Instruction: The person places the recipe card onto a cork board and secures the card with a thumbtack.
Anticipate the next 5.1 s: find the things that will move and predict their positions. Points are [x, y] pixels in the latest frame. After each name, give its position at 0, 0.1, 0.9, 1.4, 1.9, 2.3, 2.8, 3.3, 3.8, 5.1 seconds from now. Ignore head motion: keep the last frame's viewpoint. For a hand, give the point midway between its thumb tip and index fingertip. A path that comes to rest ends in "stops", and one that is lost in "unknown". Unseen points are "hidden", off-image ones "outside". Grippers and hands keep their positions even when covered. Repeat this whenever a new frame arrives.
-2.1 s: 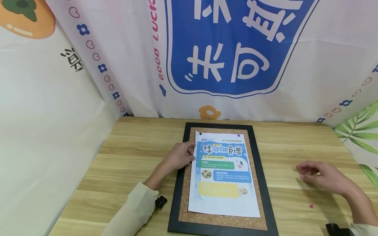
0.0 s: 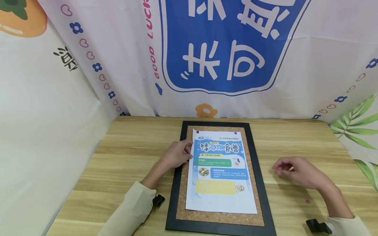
pink thumbtack: [279, 172] [277, 172] [261, 169] [248, 173] [238, 178] [227, 183] [218, 188] [211, 191] [203, 197] [194, 201]
right hand: [268, 171] [266, 171] [250, 167] [240, 171] [230, 177] [220, 183] [212, 188] [205, 192] [196, 197] [186, 201]

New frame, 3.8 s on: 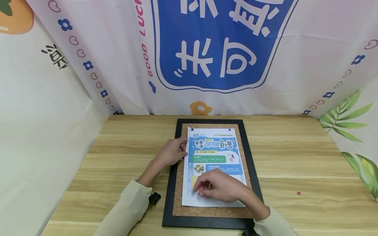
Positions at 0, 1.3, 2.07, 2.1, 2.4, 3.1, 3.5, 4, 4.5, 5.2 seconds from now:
pink thumbtack: [198, 193] [190, 197] hidden hidden hidden hidden hidden hidden hidden [189, 198]
right hand: [192, 194] [182, 198] [182, 198] [182, 198] [182, 198] [182, 197] [182, 196] [182, 196] [182, 196] [191, 195]

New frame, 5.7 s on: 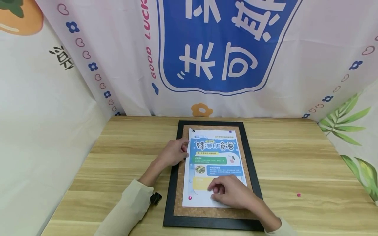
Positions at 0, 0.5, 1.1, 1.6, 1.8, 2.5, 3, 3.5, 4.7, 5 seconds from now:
right hand: [204, 194] [217, 194] [227, 196] [236, 193] [240, 193] [273, 192] [287, 191] stops

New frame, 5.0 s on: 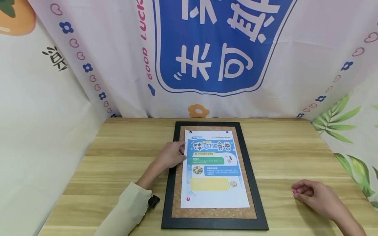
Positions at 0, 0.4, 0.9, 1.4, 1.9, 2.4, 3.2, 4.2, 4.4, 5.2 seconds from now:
pink thumbtack: [295, 191] [293, 190] [285, 190] [277, 189] [266, 189] [256, 193] [247, 198] [242, 201] [242, 200] hidden
right hand: [286, 190] [285, 188] [281, 189] [268, 188] [255, 192] [247, 194] [237, 198] [233, 202] stops

